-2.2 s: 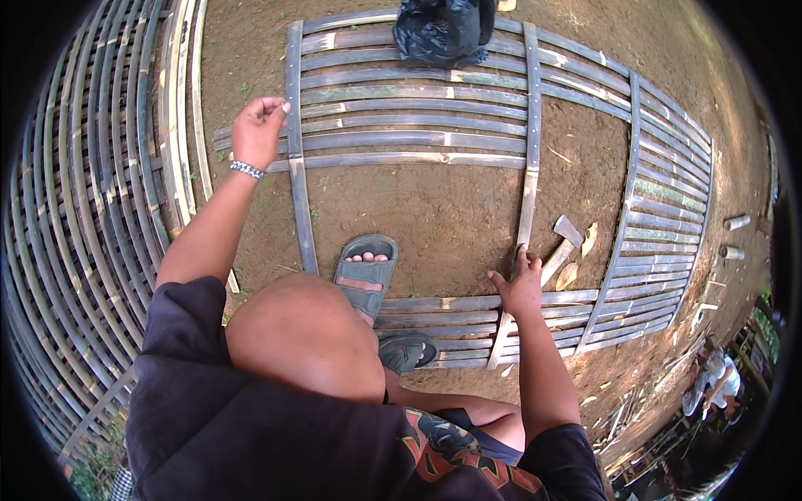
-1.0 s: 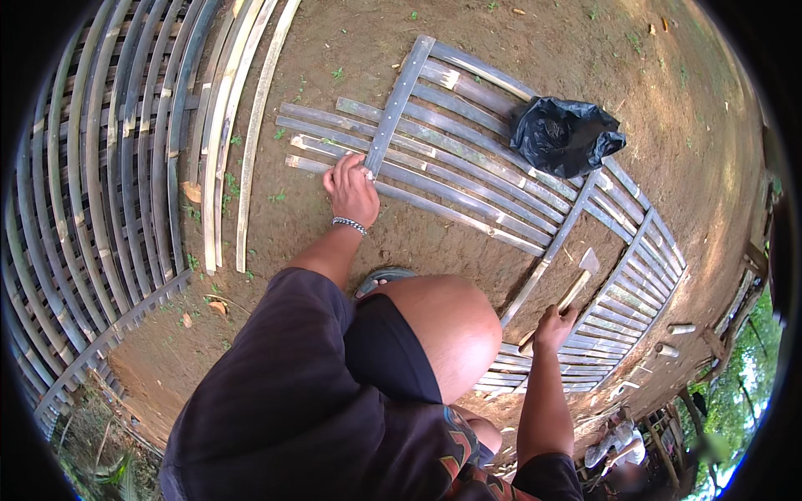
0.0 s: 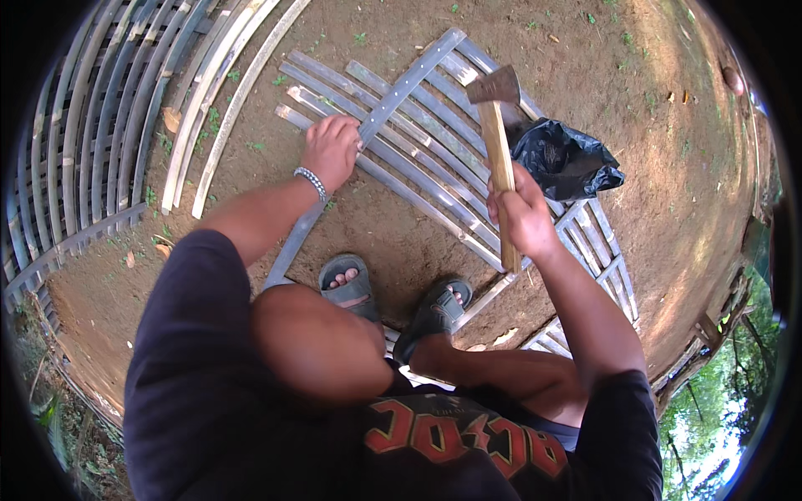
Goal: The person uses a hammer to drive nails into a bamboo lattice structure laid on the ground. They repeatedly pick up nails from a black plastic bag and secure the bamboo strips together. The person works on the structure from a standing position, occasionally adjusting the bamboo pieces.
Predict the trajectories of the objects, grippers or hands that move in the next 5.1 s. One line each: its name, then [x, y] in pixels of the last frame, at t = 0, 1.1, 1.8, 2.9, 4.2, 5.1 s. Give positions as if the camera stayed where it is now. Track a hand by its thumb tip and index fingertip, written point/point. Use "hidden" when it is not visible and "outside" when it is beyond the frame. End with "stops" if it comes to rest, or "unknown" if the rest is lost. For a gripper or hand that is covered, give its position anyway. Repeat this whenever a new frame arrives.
wooden-handled hatchet: [497, 148] [442, 135] [401, 133] [401, 135] [420, 137] [398, 93]
right hand: [500, 192]/[487, 174] [436, 174]/[444, 156] [410, 171]/[427, 153] [410, 174]/[428, 155] [400, 160]/[414, 153] [383, 112]/[386, 102]

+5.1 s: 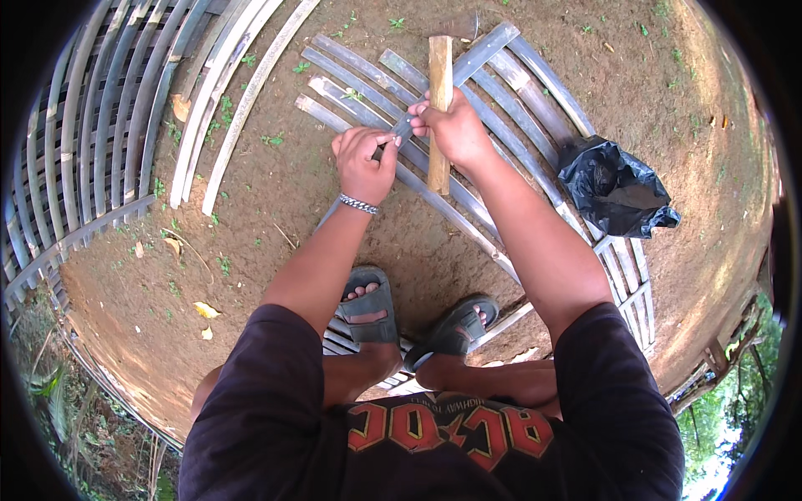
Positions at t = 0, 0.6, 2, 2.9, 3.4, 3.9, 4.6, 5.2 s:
wooden-handled hatchet: [441, 90] [477, 149] [454, 170] [454, 169] [447, 172] [459, 166] [449, 171] [523, 192]
left hand: [396, 141]/[391, 141] [398, 141]/[393, 142] [400, 142]/[399, 144] [398, 143]/[398, 146] [399, 143]/[397, 146] [378, 143]/[369, 110] unknown
right hand: [422, 110]/[426, 99] [470, 200]/[473, 182] [463, 221]/[472, 189] [465, 212]/[470, 178] [467, 213]/[470, 180] [468, 214]/[475, 181] [474, 209]/[475, 180] [480, 210]/[484, 185]

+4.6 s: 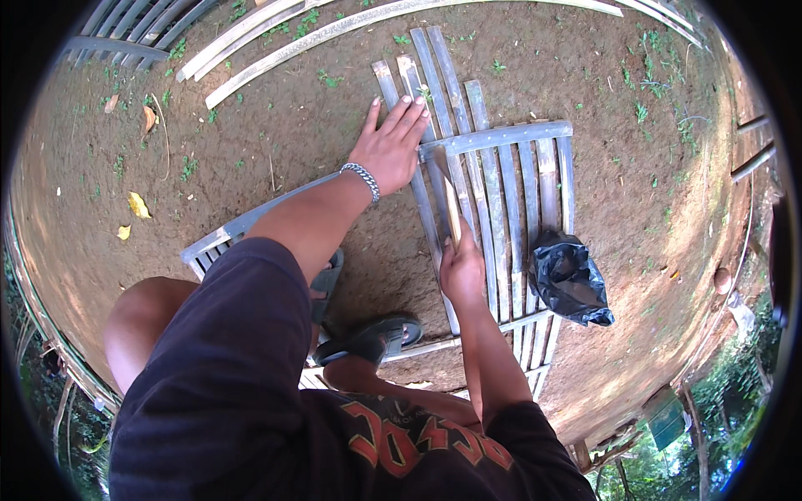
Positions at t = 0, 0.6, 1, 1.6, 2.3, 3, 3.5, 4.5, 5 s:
wooden-handled hatchet: [450, 200] [499, 249] [452, 199] [497, 241] [455, 324] [463, 326] [525, 263] [488, 195] [468, 192]
right hand: [453, 242]/[467, 220] [456, 245]/[471, 227] [453, 235]/[463, 221] [482, 274]/[489, 267] [448, 348]/[455, 341] [452, 352]/[458, 346] [476, 285]/[482, 283] [444, 237]/[456, 226] [431, 240]/[439, 231]

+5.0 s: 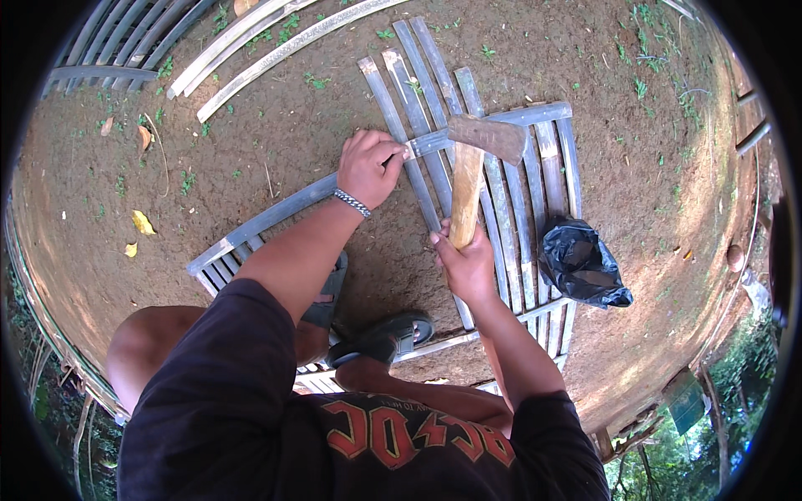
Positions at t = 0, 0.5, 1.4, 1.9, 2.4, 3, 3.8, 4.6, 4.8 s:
wooden-handled hatchet: [469, 183] [451, 195] [441, 190] [440, 191] [471, 171] [444, 190] [454, 179] [456, 198] [482, 190]
left hand: [401, 154]/[399, 153] [402, 150]/[401, 152] [401, 153]/[400, 154] [401, 153]/[401, 155] [378, 140]/[373, 118] [377, 134]/[379, 101] [378, 137]/[391, 105] stops
right hand: [434, 235]/[442, 226] [445, 243]/[453, 230] [452, 242]/[461, 212] [454, 242]/[462, 213] [455, 224]/[469, 204] [461, 240]/[468, 210] [458, 232]/[472, 205] [463, 249]/[472, 225] [460, 235]/[471, 212]

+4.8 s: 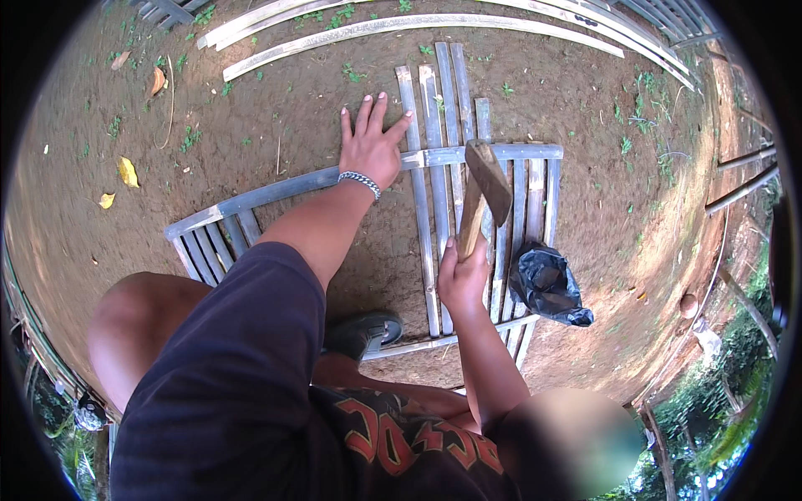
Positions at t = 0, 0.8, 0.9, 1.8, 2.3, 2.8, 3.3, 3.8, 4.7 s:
wooden-handled hatchet: [476, 207] [443, 398] [419, 444] outside [159, 500] [118, 464] [140, 467] hidden hidden
left hand: [387, 141]/[408, 115] [321, 190]/[320, 180] [186, 205]/[163, 195] unknown
right hand: [449, 243]/[463, 224] [428, 429]/[432, 424] [397, 468]/[395, 468] outside [117, 498]/[129, 490] [98, 464]/[109, 459] [112, 463]/[124, 461] unknown

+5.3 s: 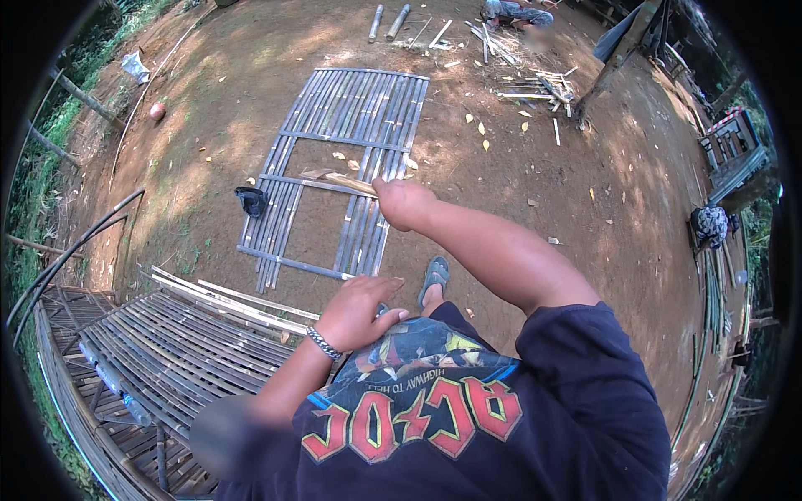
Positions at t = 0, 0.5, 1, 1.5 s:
wooden-handled hatchet: [348, 183] [377, 186] [498, 280] [481, 287]
left hand: [408, 317]/[402, 280] [382, 265]/[352, 228] [324, 373]/[318, 379] [333, 368]/[330, 358]
right hand: [394, 206]/[388, 195] [399, 219]/[399, 206] [513, 306]/[515, 309] [497, 309]/[497, 309]

